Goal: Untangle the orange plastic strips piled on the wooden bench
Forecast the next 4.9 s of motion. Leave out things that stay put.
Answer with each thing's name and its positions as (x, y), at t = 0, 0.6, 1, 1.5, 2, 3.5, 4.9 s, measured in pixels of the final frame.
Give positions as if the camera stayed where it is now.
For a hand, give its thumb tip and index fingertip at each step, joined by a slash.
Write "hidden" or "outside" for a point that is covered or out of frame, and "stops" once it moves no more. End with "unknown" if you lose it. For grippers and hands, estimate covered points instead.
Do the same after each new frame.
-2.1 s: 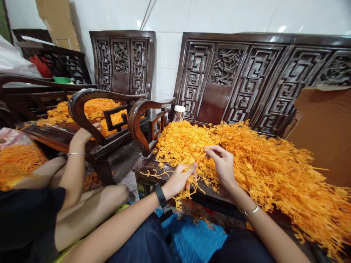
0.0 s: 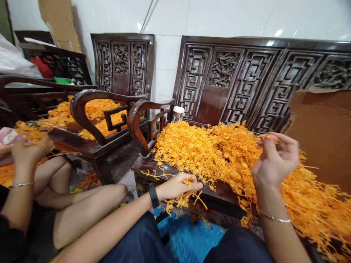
bunch of orange plastic strips: (185, 194) (180, 181) (181, 185) (182, 186) (188, 191) (181, 181) (182, 187)
left hand: (203, 185)/(193, 192) (193, 165)/(187, 167) (195, 174)/(189, 166) (197, 169)/(195, 171) (201, 169)/(200, 181) (186, 156)/(190, 153) (191, 163)/(191, 176)
right hand: (270, 138)/(277, 136) (195, 156)/(192, 149) (183, 172)/(186, 169) (191, 162)/(190, 164) (205, 153)/(204, 156) (187, 167)/(185, 165) (201, 154)/(201, 154)

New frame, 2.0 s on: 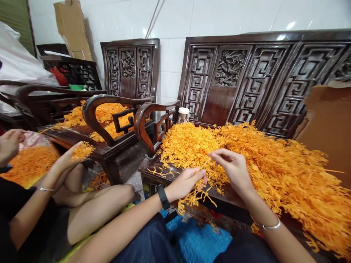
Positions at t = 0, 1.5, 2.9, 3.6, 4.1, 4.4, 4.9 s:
bunch of orange plastic strips: (194, 194) (187, 183) (188, 189) (200, 190) (185, 179) (182, 177) (187, 174)
small orange plastic sprig: hidden hidden hidden (218, 147) (237, 125) hidden hidden
left hand: (207, 171)/(206, 184) (191, 158)/(195, 154) (197, 165)/(197, 178) (207, 162)/(207, 177) (190, 157)/(192, 169) (185, 156)/(189, 162) (188, 170)/(191, 158)
right hand: (211, 155)/(210, 158) (192, 169)/(191, 167) (207, 156)/(207, 156) (218, 147)/(218, 147) (235, 128)/(240, 124) (203, 141)/(205, 133) (195, 158)/(190, 159)

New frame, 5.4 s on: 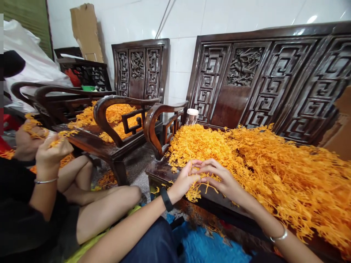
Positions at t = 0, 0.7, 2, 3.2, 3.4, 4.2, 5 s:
bunch of orange plastic strips: (194, 188) (198, 185) (198, 181) (202, 181) (203, 177) (200, 181) (214, 184)
left hand: (202, 179)/(203, 164) (209, 172)/(206, 182) (213, 183)/(205, 166) (209, 171)/(202, 180) (210, 167)/(205, 177) (209, 173)/(205, 176) (224, 188)/(218, 185)
right hand: (204, 178)/(198, 175) (208, 166)/(210, 169) (204, 167)/(201, 166) (210, 159)/(212, 161) (208, 156)/(210, 157) (239, 135)/(237, 134) (185, 143)/(190, 136)

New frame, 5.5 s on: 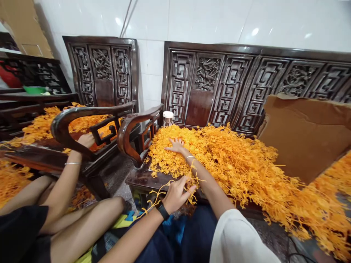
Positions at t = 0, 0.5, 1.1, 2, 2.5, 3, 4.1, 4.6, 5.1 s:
bunch of orange plastic strips: (190, 184) (191, 186) (191, 187) (183, 188) (180, 145) (180, 137) (181, 151) (165, 156) (167, 157)
small orange plastic sprig: hidden hidden hidden hidden hidden hidden (185, 136) (193, 133) hidden
left hand: (193, 187)/(191, 183) (197, 185)/(195, 182) (197, 185)/(195, 180) (196, 181)/(193, 177) (193, 146)/(185, 137) (189, 144)/(183, 130) (186, 154)/(185, 142) (173, 149)/(169, 151) (171, 149)/(167, 152)
right hand: (165, 148)/(171, 138) (176, 132)/(178, 128) (177, 129)/(180, 120) (181, 124)/(181, 116) (201, 115)/(199, 110) (186, 144)/(187, 140) (190, 132)/(190, 134) (192, 134)/(192, 131) (173, 161)/(172, 156)

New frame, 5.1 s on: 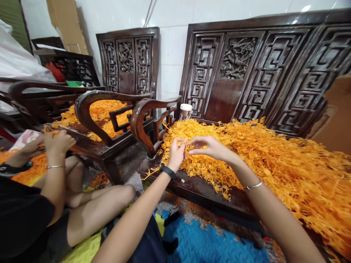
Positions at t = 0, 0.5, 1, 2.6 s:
bunch of orange plastic strips: (182, 149) (191, 148) (204, 164) (188, 142)
small orange plastic sprig: hidden (198, 138) (227, 117) hidden
left hand: (187, 140)/(183, 143) (197, 143)/(197, 136) (208, 149)/(206, 141) (187, 135)/(209, 147)
right hand: (190, 152)/(189, 148) (198, 135)/(203, 136) (225, 116)/(226, 119) (203, 125)/(205, 126)

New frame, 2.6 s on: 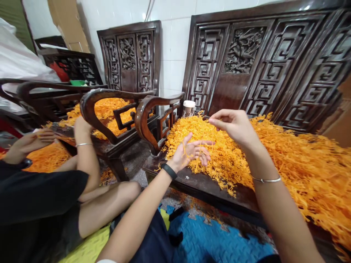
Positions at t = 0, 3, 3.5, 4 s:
left hand: (192, 132)/(214, 144) (204, 146)/(208, 150) (204, 147)/(208, 152) (199, 135)/(209, 144)

